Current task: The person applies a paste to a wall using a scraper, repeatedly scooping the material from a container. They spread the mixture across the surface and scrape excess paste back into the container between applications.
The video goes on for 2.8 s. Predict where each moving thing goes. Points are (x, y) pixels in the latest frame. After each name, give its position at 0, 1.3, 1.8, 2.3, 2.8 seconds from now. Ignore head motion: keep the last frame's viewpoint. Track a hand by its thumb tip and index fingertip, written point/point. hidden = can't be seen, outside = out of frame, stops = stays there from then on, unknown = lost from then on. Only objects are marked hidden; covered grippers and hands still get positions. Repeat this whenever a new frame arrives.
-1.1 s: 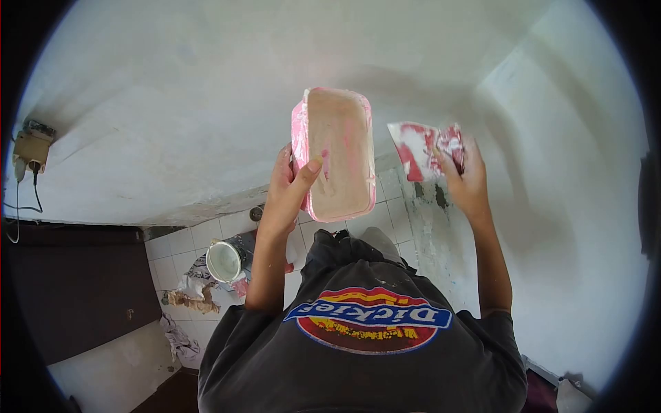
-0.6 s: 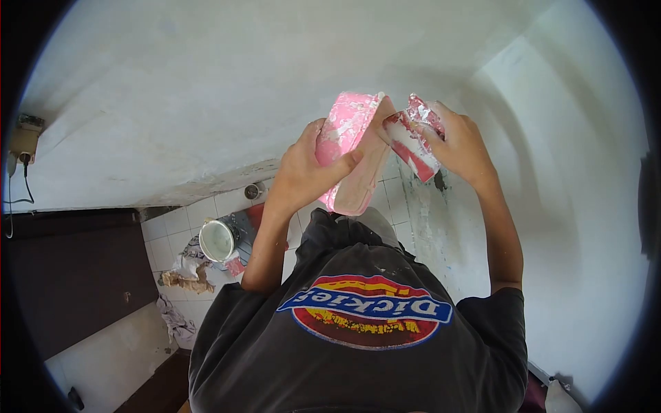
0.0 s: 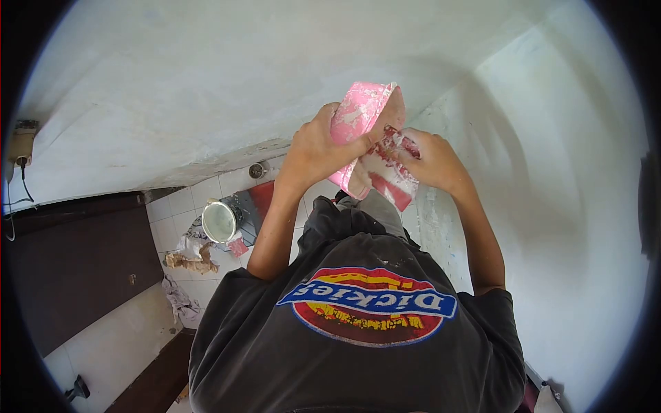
pink plastic paste container: (366, 134) (283, 126) (291, 129) (290, 130) (296, 131)
red paste-covered scraper: (393, 167) (471, 106) outside outside hidden
left hand: (371, 138)/(341, 113) (237, 135)/(273, 115) (246, 147)/(274, 121) (247, 150)/(274, 122) (253, 149)/(281, 126)
right hand: (401, 154)/(404, 145) (479, 120)/(481, 101) outside outside unknown

